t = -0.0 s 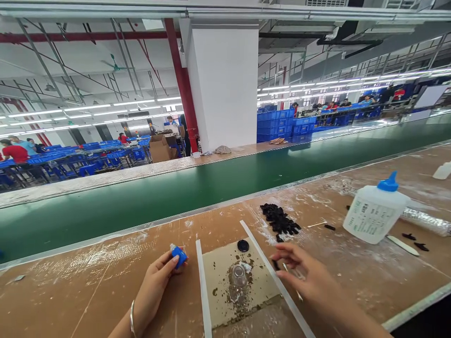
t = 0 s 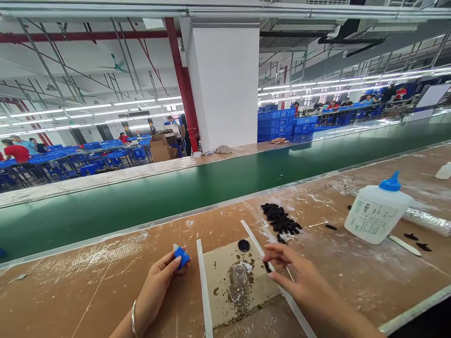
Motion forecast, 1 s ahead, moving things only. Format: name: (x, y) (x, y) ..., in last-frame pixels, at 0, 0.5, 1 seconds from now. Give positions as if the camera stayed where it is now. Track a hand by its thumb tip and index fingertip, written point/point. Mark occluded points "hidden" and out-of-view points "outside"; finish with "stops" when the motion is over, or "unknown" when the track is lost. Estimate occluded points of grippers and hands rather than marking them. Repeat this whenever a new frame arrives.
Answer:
small blue toy figure with grey tip: (181, 256) (198, 273) (212, 296)
small black plastic piece: (267, 267) (240, 271) (220, 288)
left hand: (182, 257)/(188, 250) (196, 276)/(205, 264) (209, 301)/(217, 274)
right hand: (275, 269)/(267, 248) (249, 275)/(233, 254) (225, 294)/(224, 267)

